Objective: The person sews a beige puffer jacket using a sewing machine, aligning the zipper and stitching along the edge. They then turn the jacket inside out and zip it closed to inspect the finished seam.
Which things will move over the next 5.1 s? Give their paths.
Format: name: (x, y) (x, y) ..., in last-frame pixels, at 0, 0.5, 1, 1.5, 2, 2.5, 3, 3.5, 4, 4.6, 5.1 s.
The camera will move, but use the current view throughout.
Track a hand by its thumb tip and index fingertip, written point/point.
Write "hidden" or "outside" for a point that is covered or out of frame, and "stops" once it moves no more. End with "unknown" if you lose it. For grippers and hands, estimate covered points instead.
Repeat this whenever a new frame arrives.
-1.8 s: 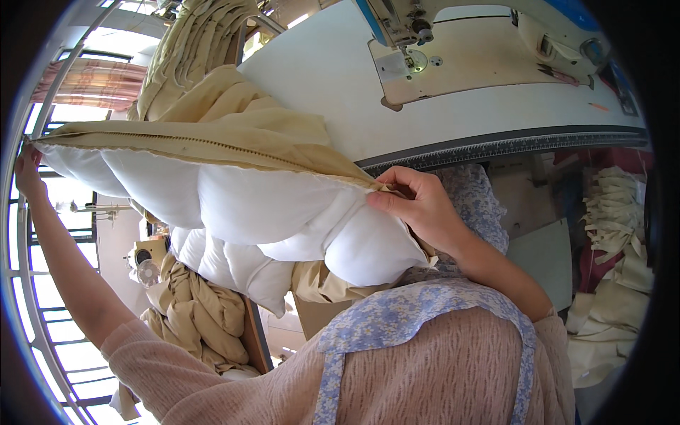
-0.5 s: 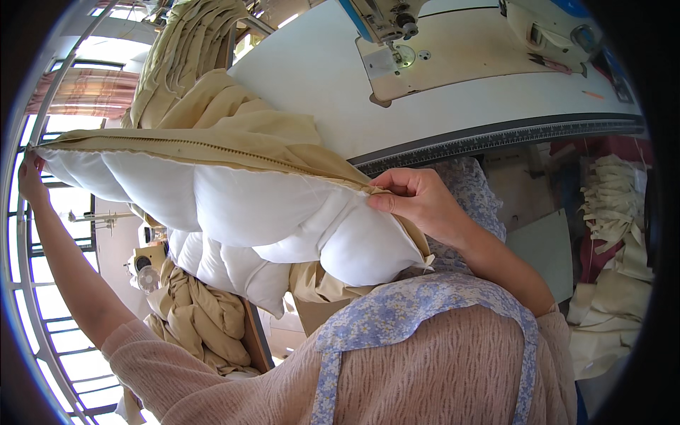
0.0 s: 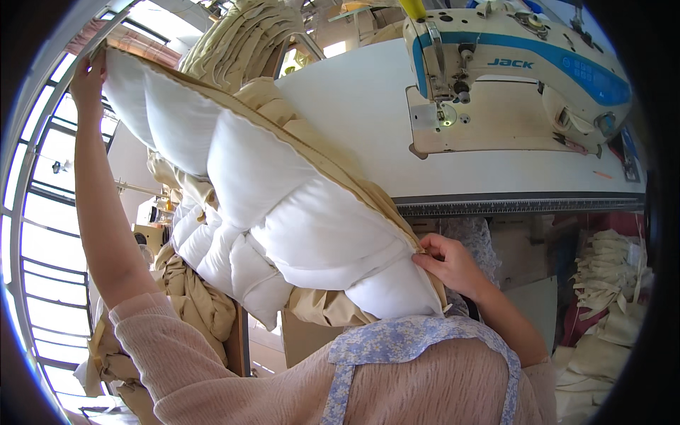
beige puffer jacket with white padding: (260, 207) (257, 162) (327, 169) (338, 164) (335, 166) (315, 189) (321, 182) (326, 180) (326, 167) (328, 162) (332, 161)
left hand: (101, 52)/(101, 54) outside (373, 51)/(367, 39) (361, 52)/(359, 37) (365, 66)/(363, 51) (438, 161)/(437, 152) (439, 150)/(433, 137) (435, 170)/(439, 153) (432, 154)/(438, 139) (431, 148)/(438, 131) (431, 145)/(437, 134)
right hand: (413, 260)/(415, 253) (375, 203)/(378, 202) (479, 188)/(491, 166) (438, 151)/(445, 143) (441, 146)/(447, 136) (442, 210)/(452, 233) (449, 154)/(456, 158) (448, 144)/(449, 140) (459, 142)/(447, 133) (458, 141)/(447, 129) (464, 145)/(454, 135)

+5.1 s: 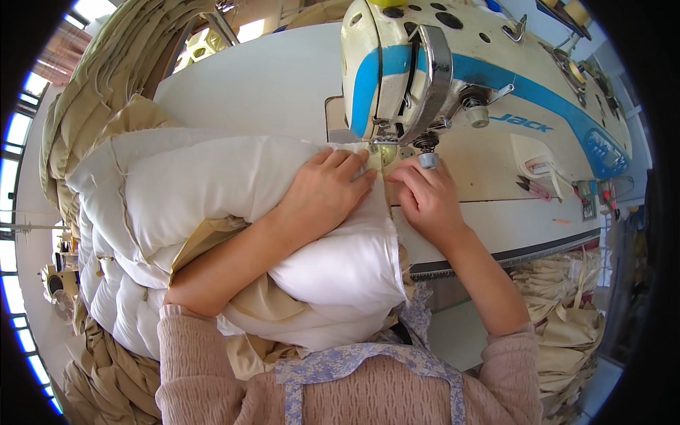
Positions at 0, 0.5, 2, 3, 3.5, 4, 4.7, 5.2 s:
beige puffer jacket with white padding: (223, 218) (219, 239) (222, 257) (187, 225) (193, 240) (198, 244) (213, 254) (213, 244)
left hand: (358, 189)/(368, 174) (377, 210)/(361, 203) (378, 234)/(384, 222) (187, 135)/(180, 113) (334, 278)/(309, 262) (305, 262)/(303, 251) (356, 281)/(365, 268) (340, 255)/(352, 251)
right hand: (404, 187)/(393, 176) (391, 295)/(380, 274) (370, 317)/(360, 304) (335, 316)/(319, 305) (329, 349)/(316, 339) (339, 347)/(327, 340) (321, 226)/(325, 177) (399, 290)/(376, 271)

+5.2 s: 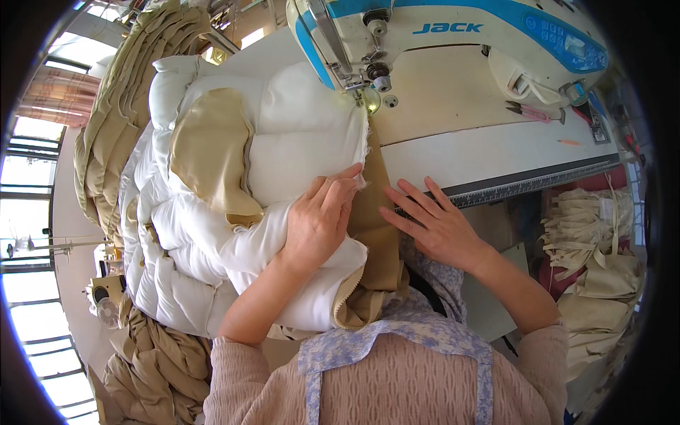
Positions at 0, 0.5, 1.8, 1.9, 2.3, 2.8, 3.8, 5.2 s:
beige puffer jacket with white padding: (234, 197) (240, 195) (241, 185) (242, 189) (244, 193) (249, 186) (234, 175) (160, 169)
left hand: (344, 193)/(351, 186) (367, 194)/(374, 185) (366, 224)/(350, 220) (369, 218)/(350, 216) (357, 215)/(348, 211) (365, 201)/(378, 186) (367, 135)/(370, 128) (45, 150)/(44, 152)
right hand: (412, 229)/(382, 208) (373, 287)/(362, 276) (375, 284)/(367, 280) (377, 289)/(367, 284) (378, 290)/(365, 282) (385, 297)/(372, 288) (378, 224)/(367, 217) (324, 292)/(308, 274)

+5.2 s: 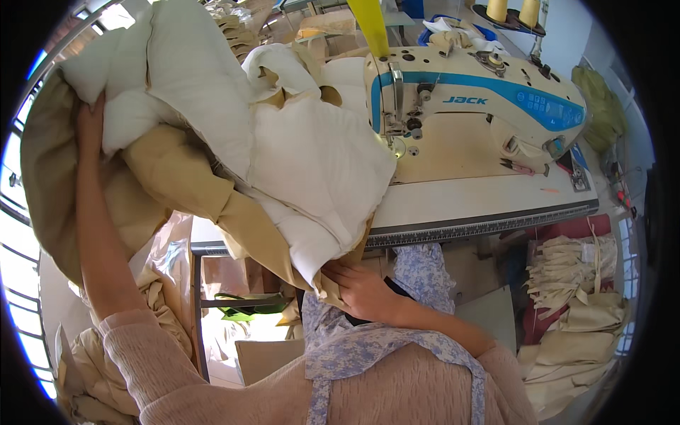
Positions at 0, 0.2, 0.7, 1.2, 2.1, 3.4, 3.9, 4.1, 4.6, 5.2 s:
beige puffer jacket with white padding: (223, 154) (285, 168) (282, 170) (280, 168) (294, 171) (302, 157) (302, 164) (299, 165) (296, 166) (308, 159)
left hand: (104, 91)/(98, 94) (264, 140)/(258, 117) (361, 226)/(366, 221) (381, 247)/(380, 233) (389, 219)/(391, 213) (361, 201)/(369, 179) (397, 211)/(396, 205) (399, 210)/(398, 200) (400, 208)/(397, 197) (382, 191)/(381, 181)
right hand: (337, 301)/(327, 281) (350, 295)/(347, 279) (365, 298)/(361, 287) (304, 210)/(294, 200) (383, 300)/(374, 282) (385, 259)/(383, 253) (393, 265)/(391, 257) (391, 261)/(391, 255) stops

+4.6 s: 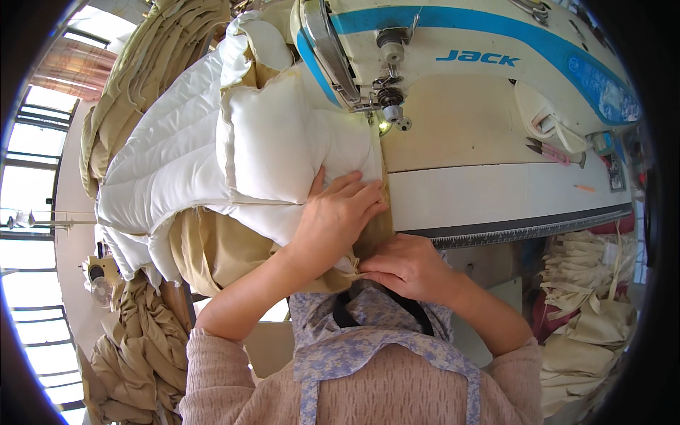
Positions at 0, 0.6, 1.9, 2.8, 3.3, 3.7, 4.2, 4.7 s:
beige puffer jacket with white padding: (236, 170) (243, 163) (239, 177) (239, 172) (239, 171) (234, 161) (234, 142) (235, 143)
left hand: (379, 206)/(375, 191) (349, 191)/(347, 177) (360, 240)/(364, 225) (347, 218)/(357, 200) (363, 213)/(374, 204) (364, 189)/(374, 180) (353, 205)/(356, 174) (357, 199)/(355, 179)
right hand: (364, 277)/(364, 269) (364, 276)/(363, 269) (362, 284)/(362, 277) (382, 268)/(374, 259) (368, 283)/(372, 269) (365, 258)/(373, 247) (368, 250)/(366, 241) (378, 244)/(373, 237)

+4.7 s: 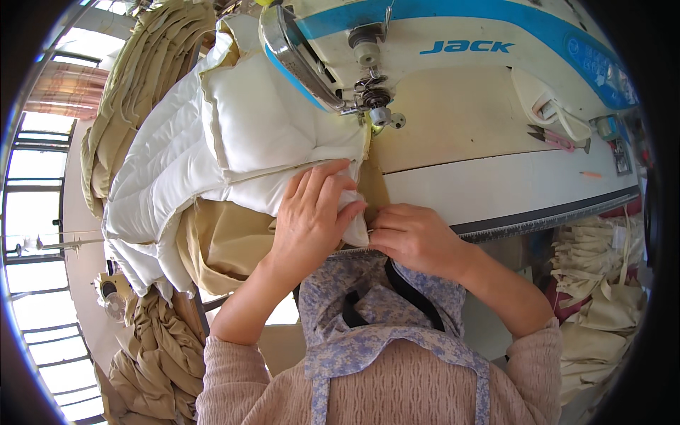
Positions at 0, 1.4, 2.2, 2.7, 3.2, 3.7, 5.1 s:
beige puffer jacket with white padding: (225, 159) (233, 160) (211, 160) (209, 161) (210, 154) (219, 151) (225, 151)
left hand: (354, 204)/(349, 185) (370, 187)/(373, 176) (340, 198)/(336, 175) (321, 204)/(315, 197) (353, 180)/(348, 171) (337, 196)/(331, 190) (362, 218)/(370, 203)
right hand: (379, 248)/(373, 242) (389, 243)/(384, 239) (368, 191)/(373, 176) (364, 190)/(367, 174) (377, 213)/(372, 192) (347, 266)/(339, 255) (392, 157)/(373, 144)

